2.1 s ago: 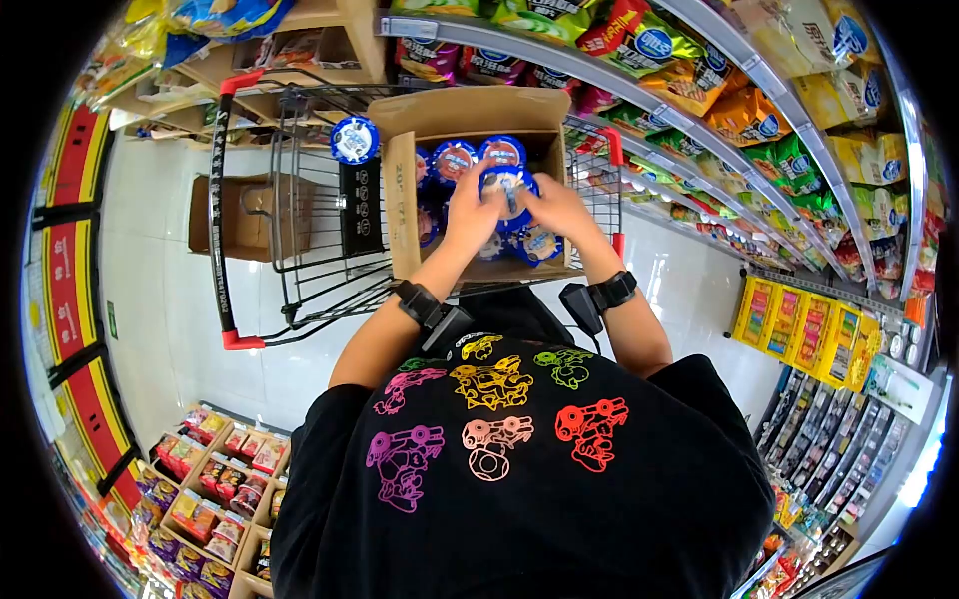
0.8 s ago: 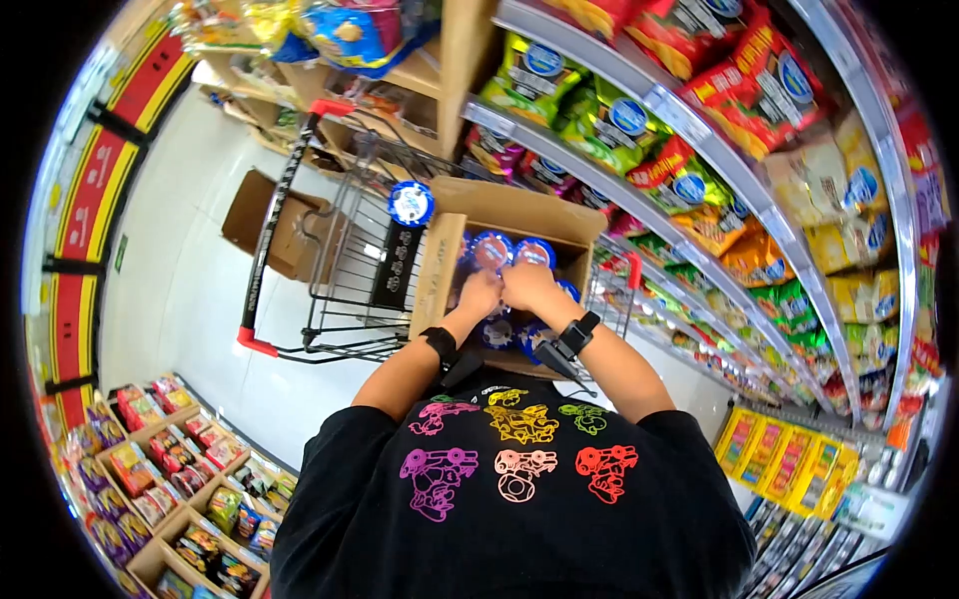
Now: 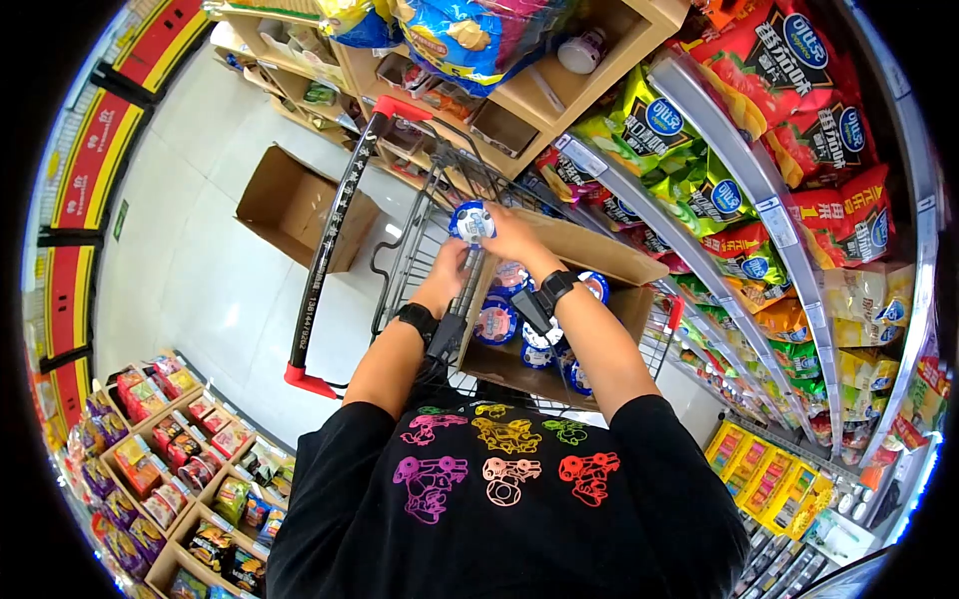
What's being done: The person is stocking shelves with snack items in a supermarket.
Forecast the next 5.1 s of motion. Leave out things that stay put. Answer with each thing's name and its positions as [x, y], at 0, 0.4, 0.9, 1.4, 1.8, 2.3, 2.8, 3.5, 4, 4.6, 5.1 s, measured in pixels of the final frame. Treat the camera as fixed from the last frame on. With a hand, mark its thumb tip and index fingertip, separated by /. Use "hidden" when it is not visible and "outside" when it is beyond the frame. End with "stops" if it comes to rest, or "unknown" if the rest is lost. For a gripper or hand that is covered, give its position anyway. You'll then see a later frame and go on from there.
blue cookie cup with white lid: [474, 225] [475, 224] [582, 328] [547, 368] [551, 367] [548, 367] [544, 365] [548, 364] [551, 371] stops
left hand: [463, 241]/[470, 238] [454, 247]/[457, 243] [570, 326]/[563, 310] [556, 355]/[540, 359] [551, 370]/[537, 363] [549, 371]/[541, 364] [537, 373]/[524, 359] [537, 373]/[523, 359] [551, 324]/[534, 317] [513, 339]/[483, 335] [484, 339]/[472, 331]
right hand: [482, 239]/[488, 202] [494, 230]/[489, 203] [613, 322]/[609, 303] [554, 356]/[563, 342] [552, 363]/[562, 347] [544, 368]/[555, 354] [545, 365]/[546, 347] [543, 358]/[538, 344] [611, 325]/[626, 317] [631, 354]/[635, 360] [656, 370]/[656, 371]

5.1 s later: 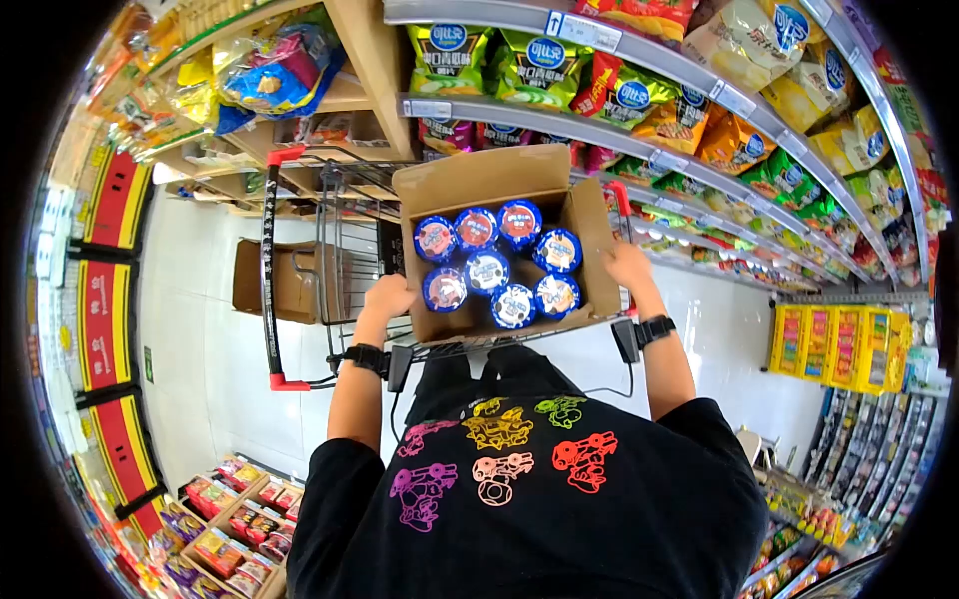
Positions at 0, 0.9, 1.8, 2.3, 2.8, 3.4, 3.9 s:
cardboard box of cookie cups: [503, 252] [284, 576] [157, 533] [112, 428] [85, 326] [91, 225] [110, 177]
left hand: [412, 292]/[404, 292] outside outside [129, 497]/[133, 500] [82, 380]/[84, 386] [76, 261]/[76, 267] [94, 199]/[95, 202]
right hand: [606, 253]/[613, 256] [535, 532]/[548, 476] [117, 460]/[116, 444] [101, 371]/[105, 364] [90, 295]/[96, 290] [100, 200]/[105, 198] [123, 151]/[128, 149]

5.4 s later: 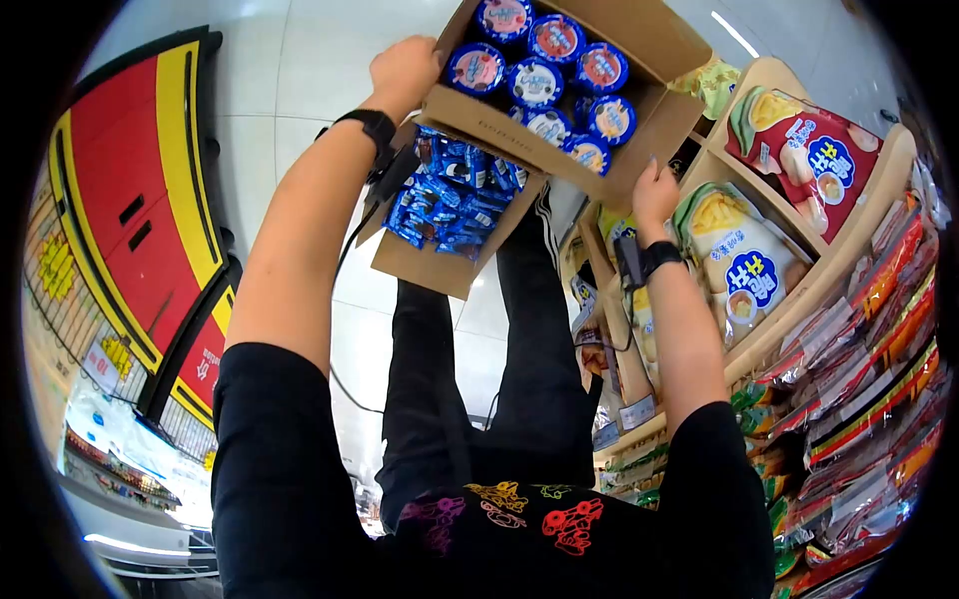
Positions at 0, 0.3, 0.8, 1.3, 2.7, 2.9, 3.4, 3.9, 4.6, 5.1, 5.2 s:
cardboard box of cookie cups: [557, 87] [569, 82] [562, 76] [631, 31] hidden [695, 291] [695, 291] [695, 291] hidden hidden hidden
cardboard box of blue snack packets: [450, 202] [450, 202] [450, 202] [450, 202] [449, 228] [453, 265] [461, 385] [489, 476] [572, 521] [631, 520] [644, 519]
left hand: [437, 51]/[429, 52] [444, 57]/[437, 60] [431, 79]/[422, 82] outside [380, 222]/[374, 217] [376, 258]/[373, 251] [418, 385]/[410, 377] [503, 494]/[504, 493] [592, 532]/[595, 529] [643, 526]/[646, 523] [653, 525]/[654, 522]
right hand: [654, 160]/[655, 171] [632, 185]/[629, 197] [596, 187]/[584, 186] [628, 115]/[618, 115] [504, 265]/[511, 270] [498, 313]/[499, 318] [487, 411]/[482, 408] [466, 480]/[458, 476] [546, 520]/[540, 516] [610, 519]/[605, 515] [626, 518]/[621, 514]

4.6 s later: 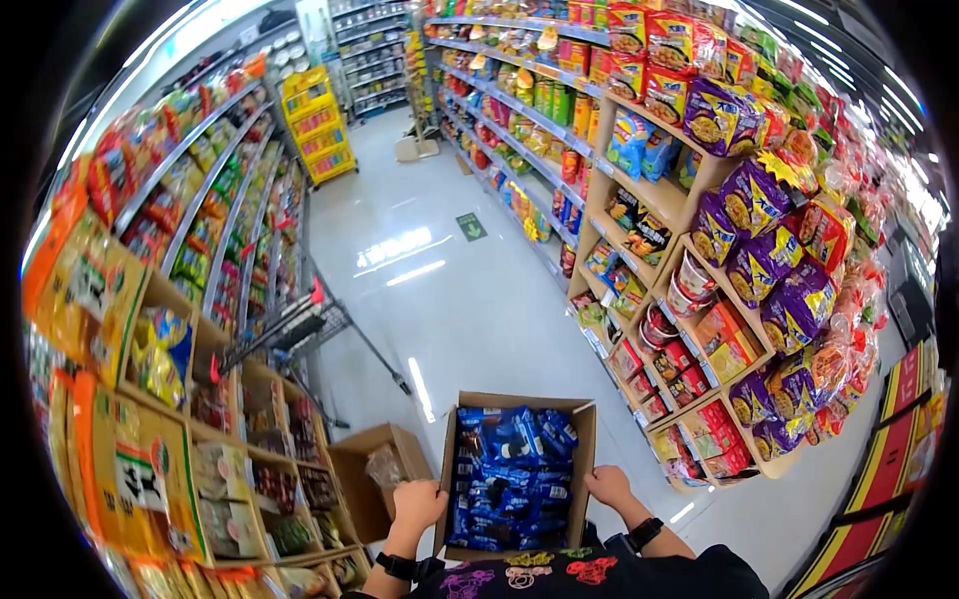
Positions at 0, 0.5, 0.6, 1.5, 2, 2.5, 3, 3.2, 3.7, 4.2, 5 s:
cardboard box of blue snack packets: [514, 476] [470, 290] [451, 268] [302, 182] [276, 185] [276, 194] [276, 214] [282, 214] [303, 241] [310, 272] [310, 272]
left hand: [442, 492]/[434, 496] [415, 305]/[409, 313] [403, 287]/[400, 295] [266, 190]/[264, 199] [246, 180]/[243, 188] [240, 185]/[237, 192] [242, 197]/[238, 202] [250, 199]/[247, 203] [271, 235]/[271, 237] [273, 231]/[268, 232] [275, 113]/[270, 110]
right hand: [585, 476]/[593, 483] [527, 276]/[537, 284] [502, 249]/[513, 255] [326, 145]/[332, 148] [289, 154]/[295, 153] [286, 160]/[292, 160] [296, 189]/[301, 188] [302, 187]/[307, 185] [317, 214]/[318, 213] [316, 234]/[319, 234] [315, 223]/[318, 223]

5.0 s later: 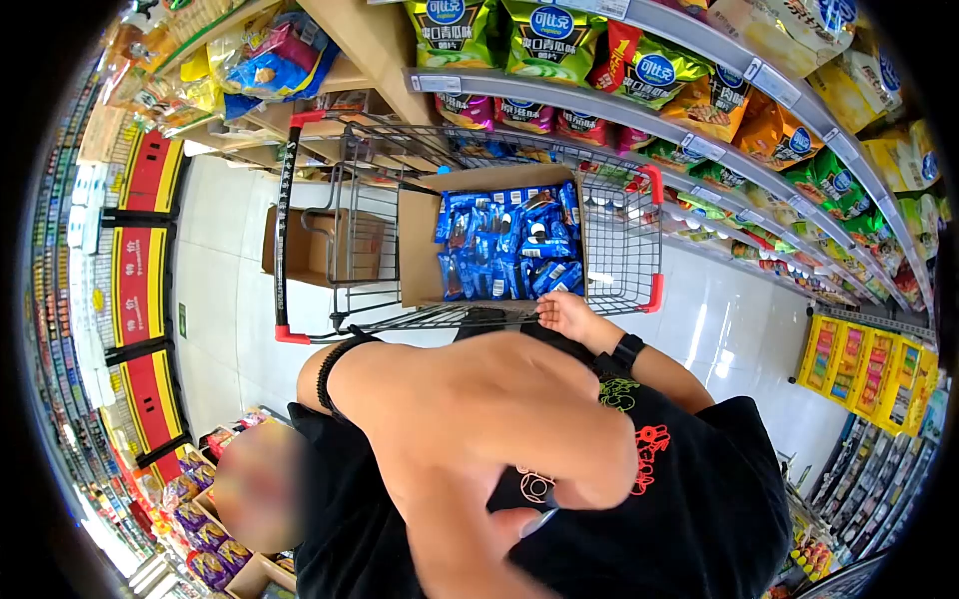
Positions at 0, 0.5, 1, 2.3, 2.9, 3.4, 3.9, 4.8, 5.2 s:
handful of blue snack packets: hidden hidden hidden hidden [498, 272] [489, 282] [487, 266] [622, 258] [608, 267]
left hand: [486, 550]/[531, 569] outside [519, 225]/[550, 185] [457, 300]/[475, 294] [496, 291]/[478, 282] [464, 300]/[465, 268] [464, 278]/[481, 244] [629, 252]/[611, 245] [617, 258]/[592, 242]
right hand: [546, 296]/[540, 302] [563, 295]/[557, 303] [541, 271]/[544, 271] [539, 277]/[560, 263] [505, 277]/[533, 256] [516, 268]/[547, 260] [510, 260]/[507, 249] [630, 250]/[633, 261] [602, 270]/[597, 283]

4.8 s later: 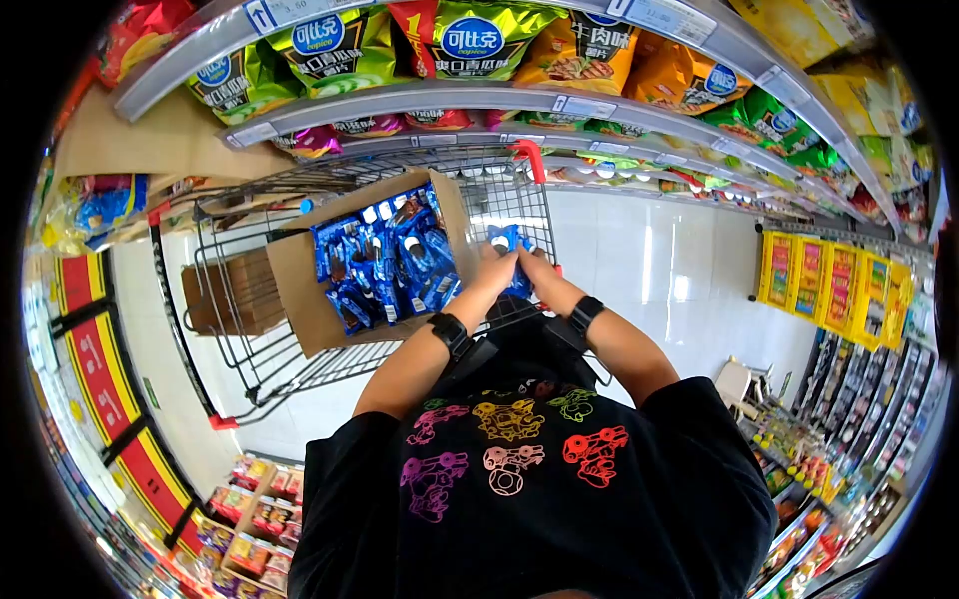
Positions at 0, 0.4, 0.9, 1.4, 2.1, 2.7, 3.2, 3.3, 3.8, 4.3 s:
handful of blue snack packets: [509, 255] [502, 259] [481, 221] stops
handful of blue snack packets: hidden hidden hidden [376, 294] [387, 302] [380, 314] [366, 309] [356, 302] [499, 265] [536, 262]
left hand: [514, 250]/[494, 242] [504, 255]/[475, 240] [510, 307]/[507, 300] [360, 279]/[338, 267] [383, 316]/[378, 291] [366, 302]/[374, 303] [354, 300]/[358, 295] [337, 299]/[346, 287] [448, 242]/[475, 232] [495, 230]/[521, 234]
right hand: [515, 245]/[526, 250] [500, 259]/[499, 272] [498, 255]/[495, 264] [360, 263]/[392, 244] [400, 307]/[420, 271] [390, 315]/[388, 305] [374, 309]/[372, 294] [377, 297]/[382, 272] [543, 261]/[521, 231] [574, 253]/[543, 239]

